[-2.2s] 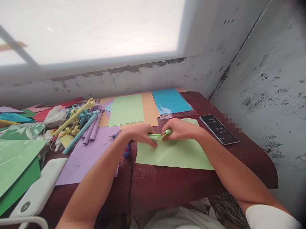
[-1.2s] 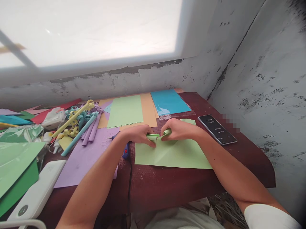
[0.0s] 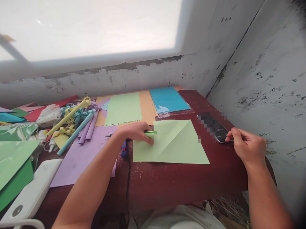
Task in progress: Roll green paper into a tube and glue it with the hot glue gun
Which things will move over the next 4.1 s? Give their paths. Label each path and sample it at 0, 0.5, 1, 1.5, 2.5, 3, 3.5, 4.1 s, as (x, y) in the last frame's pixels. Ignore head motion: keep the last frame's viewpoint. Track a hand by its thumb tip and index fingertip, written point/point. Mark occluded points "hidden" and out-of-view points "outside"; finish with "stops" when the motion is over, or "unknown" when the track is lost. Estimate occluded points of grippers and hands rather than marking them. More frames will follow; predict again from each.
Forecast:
light green paper sheet with diagonal crease: (172, 143) (172, 144) (172, 143) (173, 143) (172, 144) (174, 145) (175, 147) (173, 135)
left hand: (153, 144)/(143, 137) (153, 144)/(143, 137) (153, 144)/(143, 137) (153, 145)/(144, 137) (153, 139)/(147, 136) (153, 140)/(145, 136) (153, 140)/(146, 137) (145, 103)/(135, 92)
right hand: (233, 131)/(228, 137) (235, 131)/(229, 137) (230, 132)/(223, 128) (229, 132)/(225, 125) (158, 135)/(154, 120) (158, 133)/(162, 128) (157, 141)/(161, 136) (163, 117)/(168, 118)

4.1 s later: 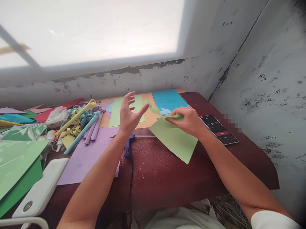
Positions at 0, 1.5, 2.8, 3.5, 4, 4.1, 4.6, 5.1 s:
light green paper sheet with diagonal crease: (176, 136) (146, 174) (151, 163) (149, 161) (149, 160) (149, 160) (148, 165) (153, 166)
light green paper strip: hidden hidden (186, 151) (181, 153) (179, 151) (178, 151) (184, 156) (183, 151)
left hand: (149, 105)/(139, 95) (151, 124)/(147, 126) (163, 127)/(161, 129) (166, 127)/(164, 126) (165, 123)/(162, 125) (165, 124)/(162, 125) (165, 136)/(148, 131) (165, 132)/(148, 130)
right hand: (166, 119)/(171, 120) (199, 98)/(188, 107) (167, 125)/(167, 128) (165, 124)/(165, 125) (165, 122)/(166, 124) (165, 122)/(166, 124) (164, 131)/(165, 131) (164, 128)/(165, 128)

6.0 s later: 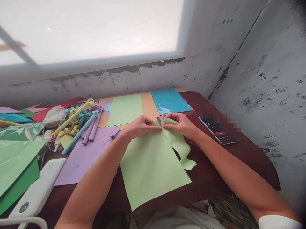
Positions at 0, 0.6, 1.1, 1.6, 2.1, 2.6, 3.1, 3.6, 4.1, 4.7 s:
light green paper sheet with diagonal crease: (153, 164) (149, 167) (150, 165) (149, 166) (148, 161) (145, 158) stops
light green paper strip: (180, 145) (179, 147) (178, 145) (178, 144) (181, 135) (178, 114) (165, 108) (164, 105) (164, 104) (173, 101)
left hand: (162, 132)/(151, 133) (163, 136)/(154, 137) (161, 136)/(155, 137) (159, 137)/(153, 133) (160, 132)/(157, 127) (171, 130)/(166, 136) (149, 107)/(147, 111) (149, 108)/(143, 116) (144, 105)/(144, 109) (145, 130)/(149, 122)
right hand: (163, 126)/(165, 123) (163, 135)/(160, 127) (163, 132)/(161, 124) (165, 134)/(161, 124) (171, 122)/(169, 115) (180, 106)/(184, 101) (181, 105)/(184, 104) (181, 106)/(184, 105) (180, 107)/(183, 104) (179, 105)/(180, 101)

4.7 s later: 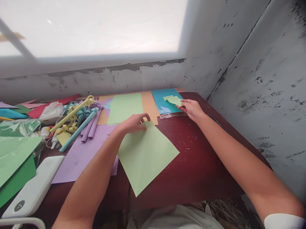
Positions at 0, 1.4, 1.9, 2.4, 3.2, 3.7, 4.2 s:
light green paper sheet with diagonal crease: (146, 154) (170, 142) (170, 143) (165, 141) (157, 132) (164, 94) (159, 106)
left hand: (146, 128)/(149, 121) (155, 126)/(157, 126) (154, 126)/(157, 126) (151, 125)/(158, 124) (151, 115)/(152, 117) (140, 113)/(141, 92) (149, 120)/(151, 114)
right hand: (179, 104)/(181, 101) (161, 99)/(165, 95) (162, 98)/(166, 94) (165, 96)/(166, 93) (170, 123)/(170, 123) (174, 103)/(173, 100) (167, 109)/(167, 108)

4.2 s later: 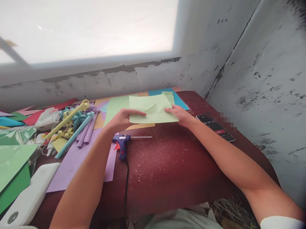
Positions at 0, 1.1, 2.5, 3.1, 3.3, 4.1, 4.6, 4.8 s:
light green paper sheet with diagonal crease: (152, 109) (155, 105) (173, 97) (170, 103) stops
smooth light green paper sheet: (122, 111) (122, 111) (122, 111) (123, 109) (123, 110) (131, 110) (159, 120) (161, 126)
left hand: (144, 123)/(146, 116) (140, 109)/(142, 114) (132, 125)/(129, 117) (128, 112)/(126, 118) (134, 122)/(130, 118) (146, 115)/(143, 119) (167, 133)/(158, 137) (174, 141)/(164, 145)
right hand: (163, 110)/(163, 109) (166, 108)/(163, 105) (184, 99)/(185, 99) (181, 107)/(185, 99) (178, 109)/(182, 102) (165, 117)/(160, 103) (180, 134)/(177, 137) (189, 142)/(183, 142)

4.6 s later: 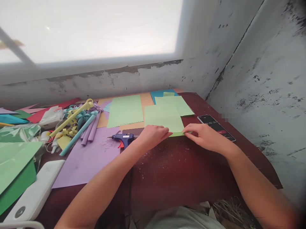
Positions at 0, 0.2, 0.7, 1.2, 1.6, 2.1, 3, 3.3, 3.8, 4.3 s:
smooth light green paper sheet: (163, 120) (165, 125) (171, 131) (169, 132) (171, 135) (172, 135) (171, 135) stops
left hand: (171, 132)/(161, 136) (178, 140)/(167, 144) (186, 161)/(188, 151) (177, 161)/(183, 150) (178, 170)/(183, 158) (176, 168)/(180, 157) (172, 161)/(174, 158) (171, 159)/(174, 156) stops
right hand: (184, 133)/(180, 136) (192, 140)/(187, 141) (199, 146)/(195, 143) (196, 150)/(191, 149) (198, 155)/(194, 156) (196, 160)/(192, 158) (195, 157)/(192, 156) (195, 155)/(191, 154) stops

